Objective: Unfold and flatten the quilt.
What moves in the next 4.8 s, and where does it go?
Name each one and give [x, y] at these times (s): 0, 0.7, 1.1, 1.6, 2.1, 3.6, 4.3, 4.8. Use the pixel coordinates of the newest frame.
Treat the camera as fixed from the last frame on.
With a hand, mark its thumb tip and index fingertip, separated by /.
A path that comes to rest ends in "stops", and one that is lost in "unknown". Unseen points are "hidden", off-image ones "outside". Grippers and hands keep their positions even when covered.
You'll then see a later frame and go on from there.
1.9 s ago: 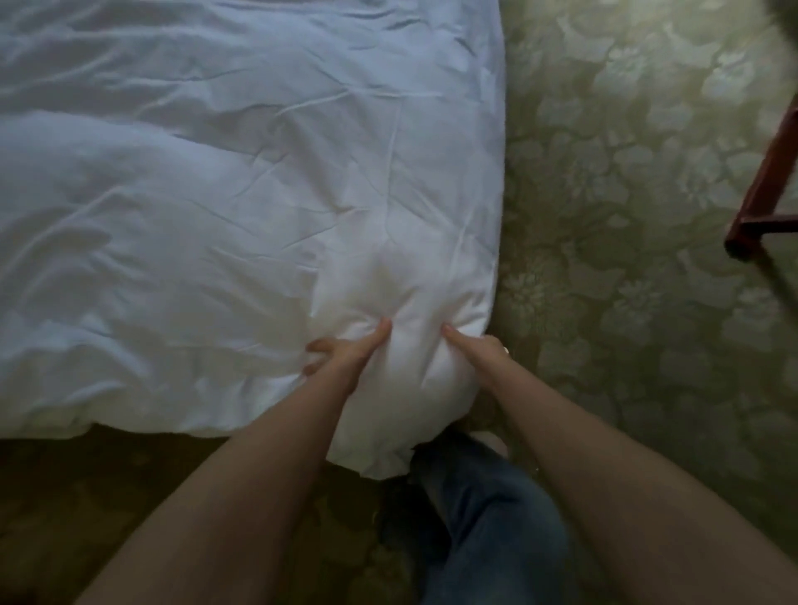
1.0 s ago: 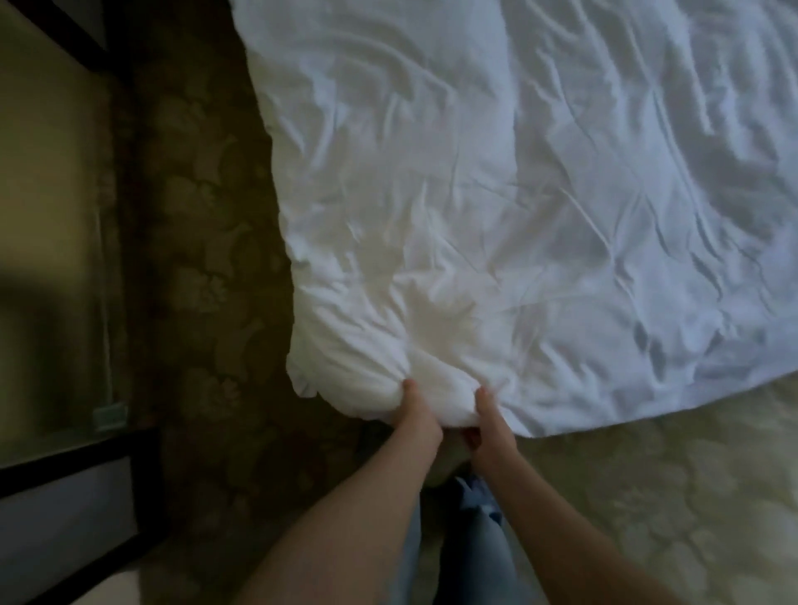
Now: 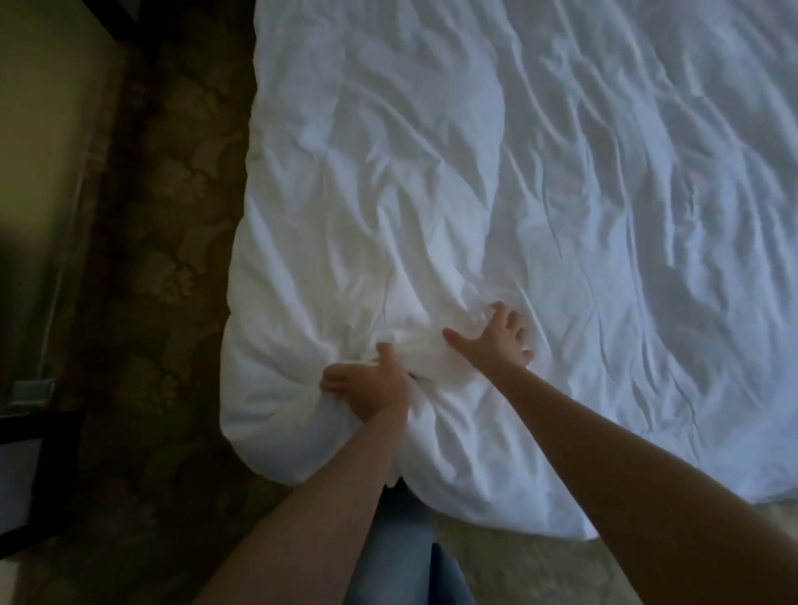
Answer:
white quilt: [524, 225] [541, 197] [686, 191] [671, 175] [666, 199] [731, 220] outside outside
left hand: [380, 346]/[331, 367] [402, 344]/[394, 367] [509, 332]/[489, 357] [512, 325]/[486, 338] [761, 287]/[665, 297] outside outside outside
right hand: [445, 329]/[497, 306] [493, 304]/[502, 319] [683, 264]/[680, 281] [666, 266]/[674, 296] outside outside outside outside

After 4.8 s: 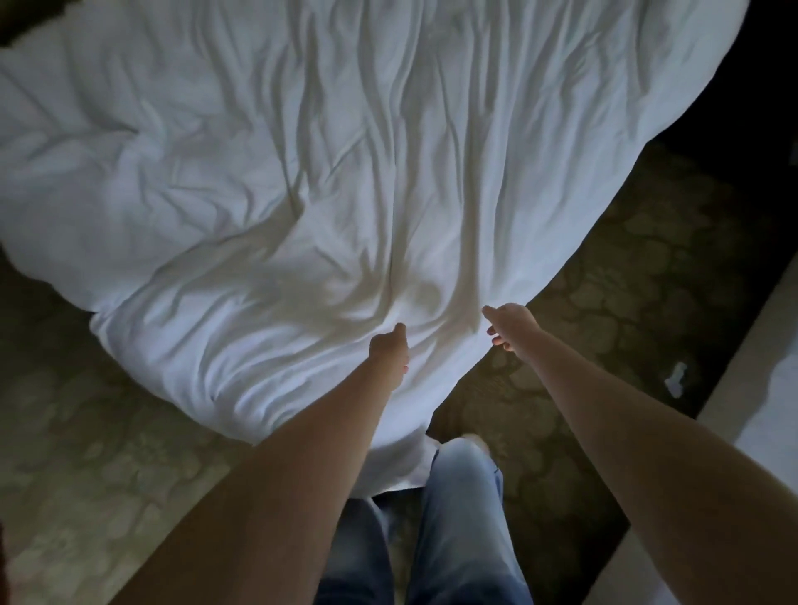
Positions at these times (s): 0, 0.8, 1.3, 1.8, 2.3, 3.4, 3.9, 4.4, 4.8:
white quilt: [349, 175] [395, 200] [411, 198] [392, 218] [386, 291] [452, 190] [489, 156] [516, 84] [530, 66]
left hand: [402, 329]/[413, 342] [409, 373]/[401, 390] [447, 416]/[448, 434] [365, 435]/[380, 449] [399, 491]/[410, 488] [524, 246]/[531, 280] [558, 256]/[564, 265] [598, 139]/[624, 139] [629, 82]/[636, 106]
right hand: [487, 311]/[487, 324] [498, 239]/[506, 253] [563, 246]/[571, 259] [481, 321]/[502, 339] [461, 368]/[481, 375] [585, 179]/[590, 207] [613, 169]/[612, 183] [648, 90]/[647, 112] [654, 35]/[665, 54]

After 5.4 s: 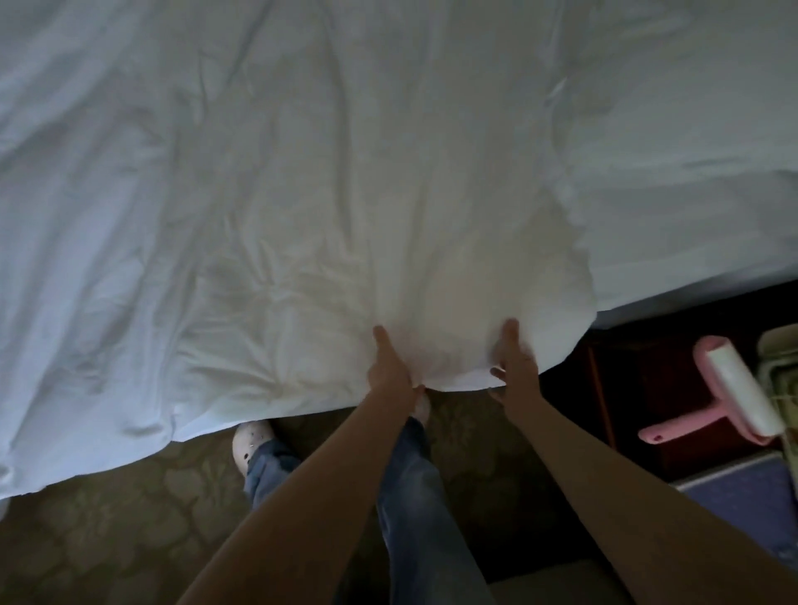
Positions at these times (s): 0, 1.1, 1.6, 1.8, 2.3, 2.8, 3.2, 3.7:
white quilt: [287, 206] [285, 158] [298, 163] [306, 155] [304, 167] [281, 192] [164, 173] [111, 206]
left hand: [388, 322]/[404, 353] [402, 280]/[405, 294] [449, 267]/[448, 287] [404, 231]/[402, 263] [452, 269]/[449, 301] [120, 310]/[85, 290] [195, 228]/[207, 192] outside
right hand: [501, 321]/[497, 345] [515, 227]/[532, 239] [546, 223]/[588, 232] [512, 182]/[575, 146] [464, 201]/[474, 182] [435, 231]/[458, 196] [190, 243]/[194, 223] [184, 230]/[209, 200]

